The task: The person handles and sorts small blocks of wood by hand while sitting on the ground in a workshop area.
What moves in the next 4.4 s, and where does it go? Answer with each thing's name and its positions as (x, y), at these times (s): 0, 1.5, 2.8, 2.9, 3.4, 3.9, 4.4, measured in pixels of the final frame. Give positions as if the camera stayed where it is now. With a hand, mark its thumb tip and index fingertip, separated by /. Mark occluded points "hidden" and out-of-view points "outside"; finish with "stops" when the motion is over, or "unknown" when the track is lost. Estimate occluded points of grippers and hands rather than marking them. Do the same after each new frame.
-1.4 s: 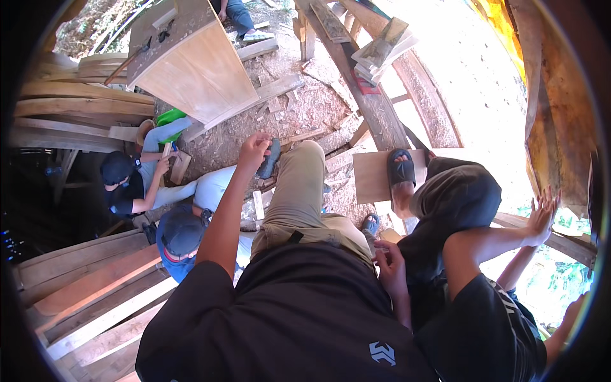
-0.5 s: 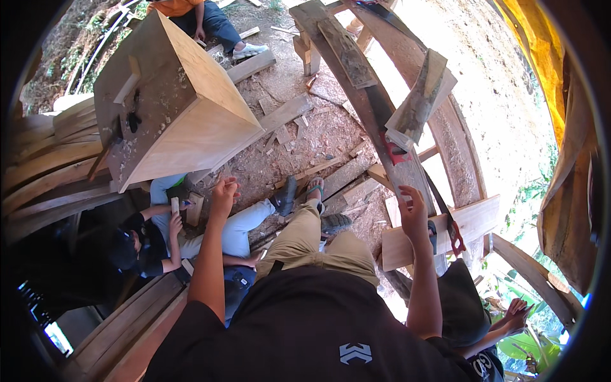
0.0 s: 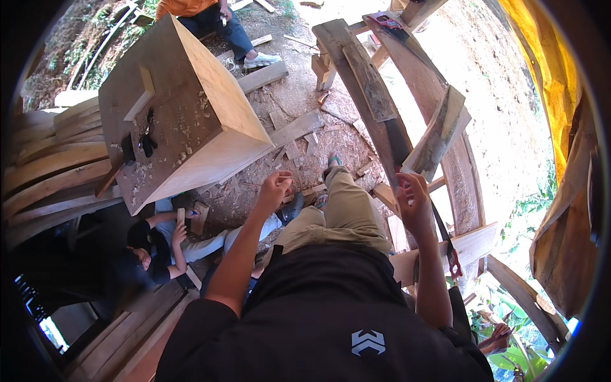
left hand: (289, 180)/(290, 174) (249, 9)/(250, 9) (233, 11)/(235, 13) (232, 9)/(233, 11) outside outside outside
right hand: (401, 189)/(400, 176) (347, 35)/(359, 40) (355, 38)/(360, 45) (354, 38)/(360, 43) (351, 43)/(358, 47) (347, 42)/(355, 45) (351, 50)/(356, 60)

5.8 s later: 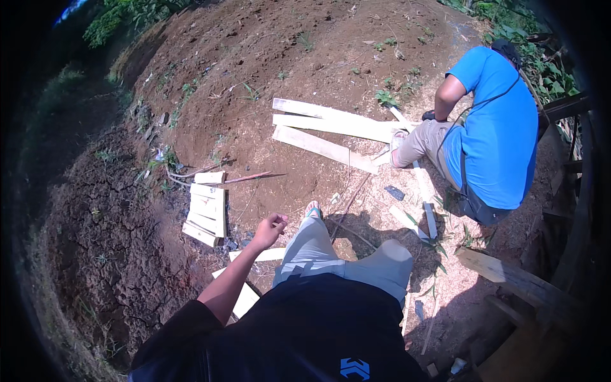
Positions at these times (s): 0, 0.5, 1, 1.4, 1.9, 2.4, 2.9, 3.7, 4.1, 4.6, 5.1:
left hand: (283, 216)/(283, 212) (246, 176)/(247, 173) (268, 127)/(269, 123) (304, 95)/(306, 93) (341, 67)/(343, 66) (383, 32)/(386, 34) (380, 2)/(382, 3) (480, 87)/(482, 92) (494, 84)/(496, 89) (440, 19)/(439, 20) (459, 47)/(458, 49)
right hand: (400, 335)/(410, 333) (428, 213)/(428, 215) (390, 191)/(399, 171) (410, 189)/(417, 178) (405, 128)/(407, 119) (391, 20)/(419, 27) (426, 37)/(445, 52) (463, 61)/(471, 49) (495, 95)/(500, 98) (495, 99)/(496, 101) (472, 82)/(474, 84)

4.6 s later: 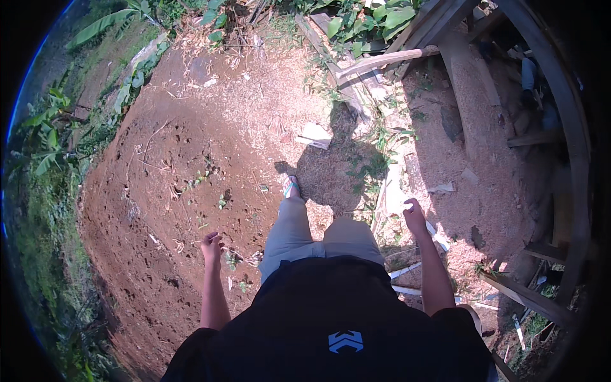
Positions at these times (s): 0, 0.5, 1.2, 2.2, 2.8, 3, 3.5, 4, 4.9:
L-shaped joined wooden block: (315, 137) (310, 134) (307, 146) (299, 90) (312, 67) (311, 78) (308, 133) (314, 248) (352, 289)
left hand: (219, 233)/(217, 230) (265, 181)/(266, 180) (269, 178)/(270, 177) (276, 74)/(269, 81) (295, 51)/(293, 52) (293, 61)/(299, 62) (296, 117)/(301, 114) (308, 242)/(315, 231) (355, 283)/(359, 274)
right hand: (403, 211)/(404, 206) (311, 149)/(314, 142) (309, 137)/(309, 137) (321, 55)/(309, 74) (336, 45)/(322, 55) (333, 60)/(321, 70) (351, 137)/(337, 146) (348, 268)/(341, 252) (366, 297)/(361, 286)

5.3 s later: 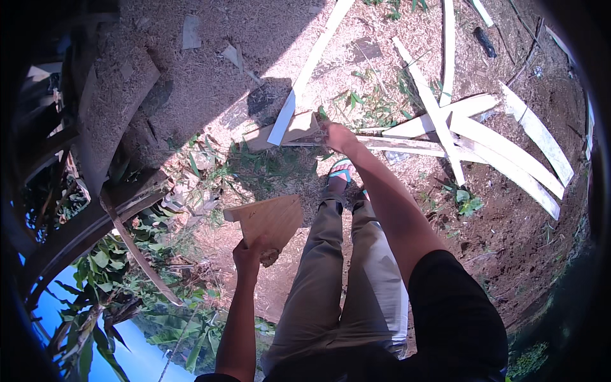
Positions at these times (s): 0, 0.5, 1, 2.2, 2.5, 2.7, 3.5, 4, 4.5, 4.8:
L-shaped joined wooden block: (267, 222) (280, 284) (281, 260) (348, 123) (482, 56) (513, 45) hidden hidden hidden hidden
short flat wooden plank: (282, 132) (280, 138) (317, 154) (417, 305) (457, 295) (513, 278) (569, 232) hidden hidden hidden
left hand: (263, 236)/(260, 235) (278, 292)/(275, 294) (278, 280)/(274, 276) (340, 112)/(325, 93) (485, 61)/(455, 34) (521, 49)/(490, 23) unknown
right hand: (325, 137)/(325, 128) (306, 139)/(325, 127) (335, 168)/(347, 160) (412, 303)/(420, 302) (449, 291)/(452, 290) (497, 277)/(499, 276) (557, 242)/(558, 243) unknown

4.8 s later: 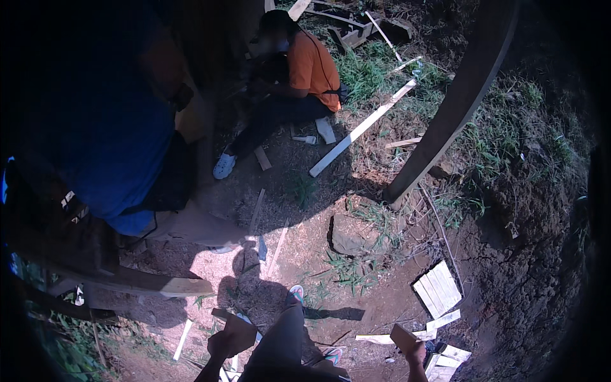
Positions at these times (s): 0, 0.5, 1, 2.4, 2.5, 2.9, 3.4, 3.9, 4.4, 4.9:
L-shaped joined wooden block: (236, 332) (227, 277) (221, 266) (231, 167) (229, 151) (219, 129) (209, 138) (190, 111) (180, 112) (164, 109)
short flat wooden plank: (405, 339) (378, 265) (369, 219) (364, 179) (359, 160) (335, 105) (349, 116) (302, 83) (190, 31) (135, 20)
left hand: (232, 334)/(227, 335) (224, 279)/(219, 278) (216, 267)/(212, 274) (227, 166)/(222, 177) (224, 150)/(219, 161) (214, 126)/(215, 139) (204, 135)/(204, 147) (186, 111)/(188, 116) (180, 108)/(180, 120) (163, 107)/(166, 114)
right hand: (407, 348)/(419, 343) (402, 272)/(407, 262) (378, 224)/(382, 214) (370, 177)/(369, 169) (366, 157)/(365, 150) (348, 108)/(351, 98) (353, 115)/(350, 108) (312, 78)/(305, 76) (206, 15)/(206, 15) (137, 10)/(135, 9)

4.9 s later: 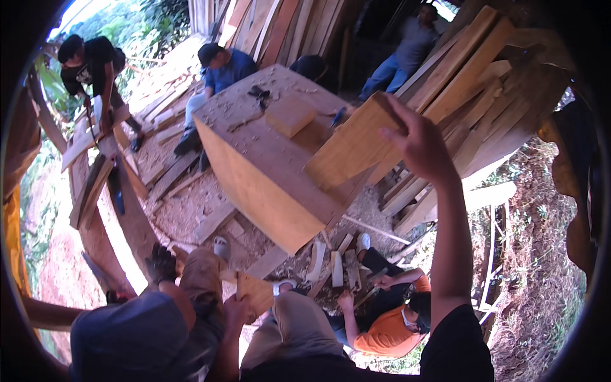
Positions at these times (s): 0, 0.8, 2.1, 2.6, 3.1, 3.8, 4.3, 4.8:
L-shaped joined wooden block: (251, 291) (228, 280) (163, 195) (145, 161) (144, 146) (136, 147) (135, 125) (136, 84)
short flat wooden plank: (355, 141) (333, 136) (355, 145) (343, 122) (243, 102) (186, 98) (203, 129) (218, 133)
left hand: (249, 296)/(247, 298) (227, 283)/(224, 284) (160, 193)/(156, 199) (143, 159)/(139, 163) (143, 145)/(140, 150) (133, 146)/(132, 153) (132, 124)/(131, 130) (132, 84)/(130, 86)
right hand: (385, 124)/(389, 95) (340, 100)/(356, 70) (384, 125)/(394, 94) (365, 108)/(380, 90) unknown

